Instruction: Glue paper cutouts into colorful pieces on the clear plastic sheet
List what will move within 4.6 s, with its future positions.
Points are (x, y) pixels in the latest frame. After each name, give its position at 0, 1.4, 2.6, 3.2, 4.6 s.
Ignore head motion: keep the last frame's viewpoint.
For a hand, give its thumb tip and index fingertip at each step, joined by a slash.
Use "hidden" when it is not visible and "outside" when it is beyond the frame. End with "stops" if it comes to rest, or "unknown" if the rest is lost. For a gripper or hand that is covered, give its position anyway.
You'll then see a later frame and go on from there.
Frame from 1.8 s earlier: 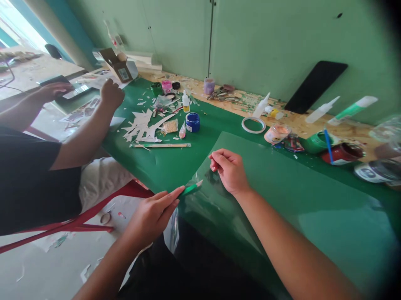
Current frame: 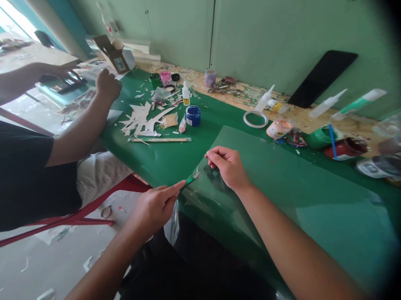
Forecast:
green craft knife: (187, 182) (189, 176) (167, 177) (188, 178) (186, 175)
left hand: (177, 192)/(185, 181) (179, 187)/(187, 176) (162, 191)/(165, 178) (178, 188)/(187, 179) (179, 184)/(185, 175)
right hand: (208, 152)/(207, 160) (208, 152)/(206, 160) (197, 167)/(195, 172) (198, 165)/(195, 169) (209, 150)/(208, 149)

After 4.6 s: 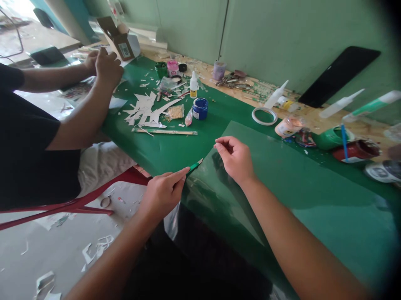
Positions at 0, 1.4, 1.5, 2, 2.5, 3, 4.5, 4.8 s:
green craft knife: (191, 168) (192, 176) (190, 178) (194, 180) (193, 178) (191, 176) (185, 175) (185, 175)
left hand: (184, 178)/(190, 169) (186, 184)/(190, 173) (185, 187)/(190, 175) (184, 189)/(192, 180) (183, 186)/(190, 178) (183, 184)/(189, 176) (181, 185)/(184, 175) (180, 185)/(184, 175)

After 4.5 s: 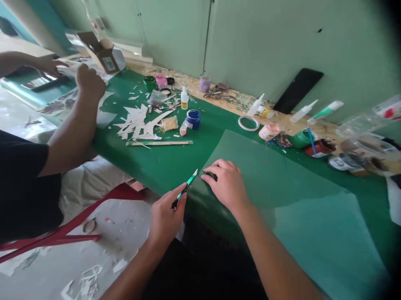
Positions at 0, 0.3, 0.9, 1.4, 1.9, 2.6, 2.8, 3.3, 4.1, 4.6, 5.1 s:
green craft knife: (187, 184) (187, 184) (199, 188) (199, 188) (200, 185) (198, 182) (193, 180) (184, 183) (228, 170) (237, 194) (228, 196)
clear plastic sheet: (273, 210) (273, 210) (273, 210) (273, 210) (273, 210) (273, 210) (273, 210) (273, 210) (273, 210) (272, 230) (277, 248)
left hand: (184, 194)/(186, 184) (184, 194)/(186, 184) (193, 197)/(198, 189) (194, 196)/(198, 188) (195, 194)/(199, 186) (193, 191)/(196, 184) (189, 190)/(192, 181) (183, 195)/(181, 185) (205, 184)/(195, 174) (206, 204)/(193, 196) (204, 234)/(203, 217)
right hand: (204, 175)/(205, 173) (207, 171)/(206, 174) (218, 162)/(215, 168) (218, 164)/(215, 170) (218, 164)/(216, 171) (218, 164)/(215, 171) (218, 164)/(216, 171) (216, 174)/(203, 172) (231, 161)/(226, 171) (240, 179)/(237, 188) (230, 201)/(224, 191)

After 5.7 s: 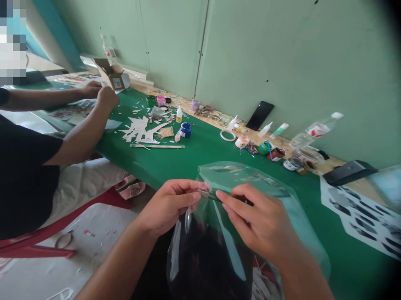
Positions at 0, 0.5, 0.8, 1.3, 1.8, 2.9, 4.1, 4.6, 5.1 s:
green craft knife: (222, 197) (225, 198) (225, 196) (227, 196) (227, 193) (229, 188) (300, 203) hidden hidden
clear plastic sheet: (241, 229) (239, 229) (235, 230) (236, 231) (235, 235) (230, 235) (238, 234) (238, 246) (238, 250)
left hand: (204, 196)/(207, 188) (205, 195)/(210, 190) (206, 195)/(211, 192) (207, 194)/(212, 196) (208, 196)/(213, 201) (208, 198)/(218, 190) (207, 193)/(213, 185) (209, 196)/(212, 187) (209, 200)/(209, 185)
right hand: (230, 205)/(216, 195) (237, 204)/(221, 197) (238, 202)/(222, 195) (239, 201)/(223, 194) (239, 197)/(224, 191) (240, 193)/(225, 186) (286, 199)/(277, 184) unknown

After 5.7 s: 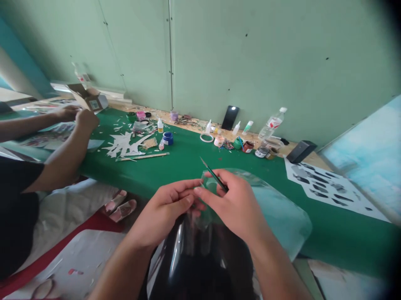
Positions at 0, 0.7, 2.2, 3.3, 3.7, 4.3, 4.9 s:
green craft knife: (215, 176) (215, 182) (212, 184) hidden hidden (217, 203) (220, 203)
clear plastic sheet: (229, 232) (229, 231) (229, 234) (221, 237) (224, 241) (229, 236) (230, 235)
left hand: (199, 196)/(205, 184) (198, 197)/(206, 187) (200, 198)/(200, 179) (197, 193)/(199, 194) (202, 190)/(204, 202) (196, 191)/(204, 197) (198, 194)/(210, 204)
right hand: (201, 189)/(206, 183) (206, 195)/(205, 183) (210, 187)/(209, 193) unknown

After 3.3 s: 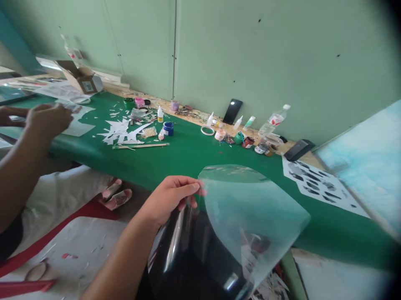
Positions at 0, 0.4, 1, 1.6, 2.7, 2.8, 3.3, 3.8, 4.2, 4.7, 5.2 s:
green craft knife: hidden hidden (223, 195) (227, 196) (229, 197) (232, 193) (233, 195) (234, 194) (234, 196) (233, 194) (235, 191)
clear plastic sheet: (226, 229) (230, 233) (236, 228) (238, 227) (237, 226) (237, 226) (238, 224) (239, 222) stops
left hand: (202, 185)/(204, 186) (208, 182)/(210, 194) (203, 183)/(210, 189) (206, 186)/(216, 196) (206, 186)/(216, 193) (207, 186)/(216, 195) (207, 185)/(215, 192) (210, 191)/(213, 184) stops

